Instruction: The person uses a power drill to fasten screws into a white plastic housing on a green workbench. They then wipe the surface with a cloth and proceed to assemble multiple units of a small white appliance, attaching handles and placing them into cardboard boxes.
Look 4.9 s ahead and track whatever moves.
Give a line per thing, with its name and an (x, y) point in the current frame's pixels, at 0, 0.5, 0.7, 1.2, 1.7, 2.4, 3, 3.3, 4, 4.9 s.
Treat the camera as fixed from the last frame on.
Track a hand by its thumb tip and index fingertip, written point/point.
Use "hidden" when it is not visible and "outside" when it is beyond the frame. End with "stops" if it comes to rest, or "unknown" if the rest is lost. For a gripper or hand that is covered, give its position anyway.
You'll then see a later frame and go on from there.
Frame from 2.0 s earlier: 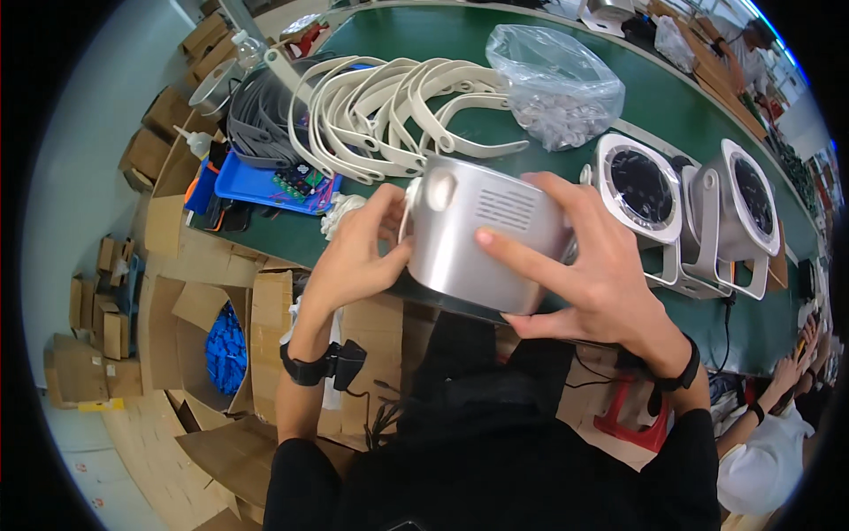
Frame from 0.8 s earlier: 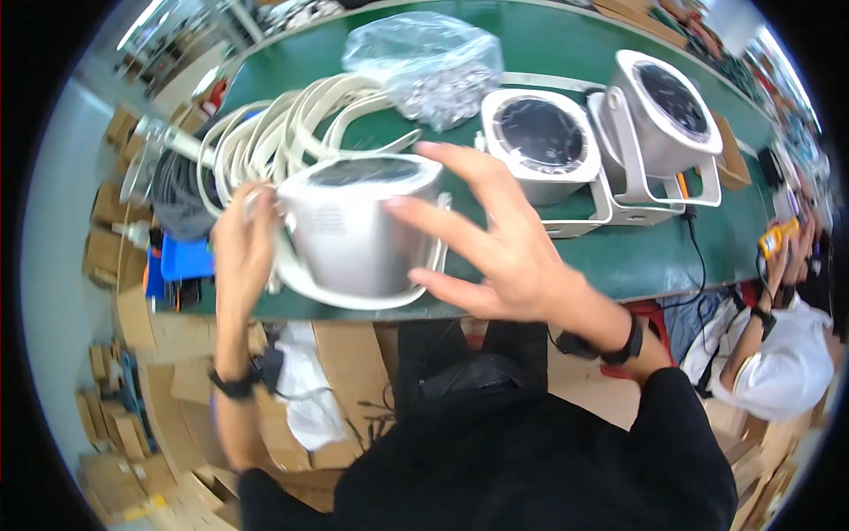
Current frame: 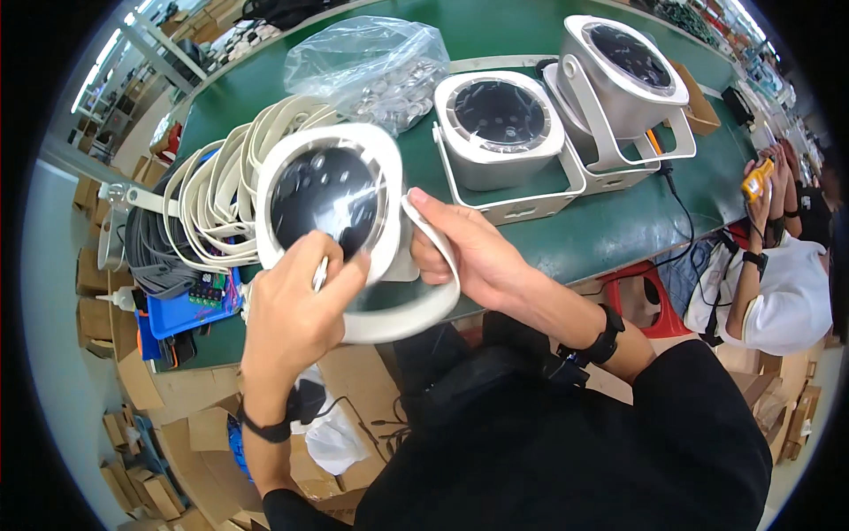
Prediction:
white strap handle: (405, 320) (464, 388) (453, 385) (539, 341) (539, 328) (524, 365) (547, 357) (476, 234) hidden hidden
left hand: (330, 281)/(363, 255) (390, 368)/(405, 365) (373, 367)/(395, 373) (429, 353)/(448, 366) (442, 352)/(450, 354) (290, 105)/(293, 108) (438, 298)/(459, 177) (339, 304)/(306, 244) (229, 90)/(215, 69) (260, 303)/(248, 188)
right hand: (418, 188)/(421, 236) (439, 480)/(417, 465) (449, 445)/(443, 432) (456, 405)/(442, 375) (454, 377)/(460, 358) (573, 361)/(592, 338) (705, 251)/(671, 256) (643, 162)/(573, 77) (638, 188)/(579, 1) (542, 294)/(461, 98)

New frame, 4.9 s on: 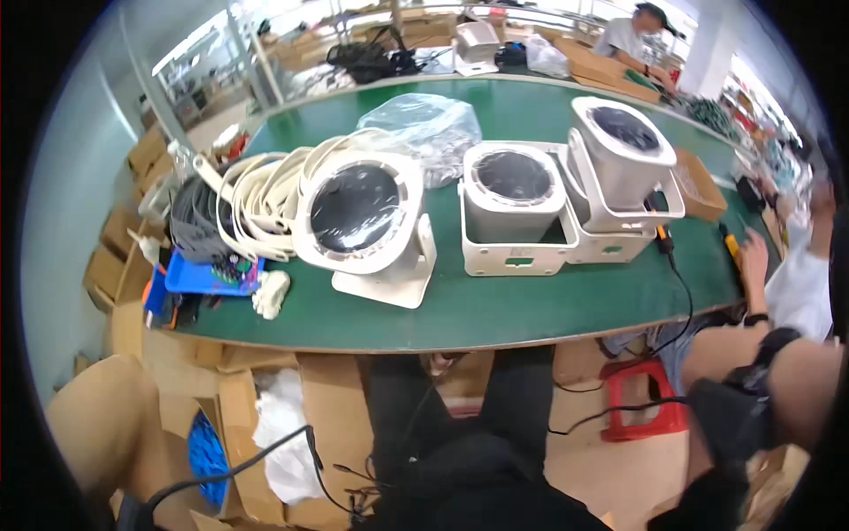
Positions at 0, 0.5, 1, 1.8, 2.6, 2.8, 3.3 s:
white and silver fan appliance: (365, 223) (387, 283) (394, 187) (371, 64) (335, 151) (332, 144) (333, 132)
left hand: (309, 216)/(333, 145) (295, 297)/(316, 242) (318, 161)/(363, 196) (339, 46)/(354, 72) (276, 124)/(292, 150) (261, 120)/(288, 148) (261, 99)/(295, 115)
right hand: (501, 206)/(461, 101) (442, 343)/(454, 286) (454, 237)/(469, 195) (388, 44)/(437, 89) (387, 137)/(403, 141) (376, 104)/(395, 117) (363, 96)/(376, 115)

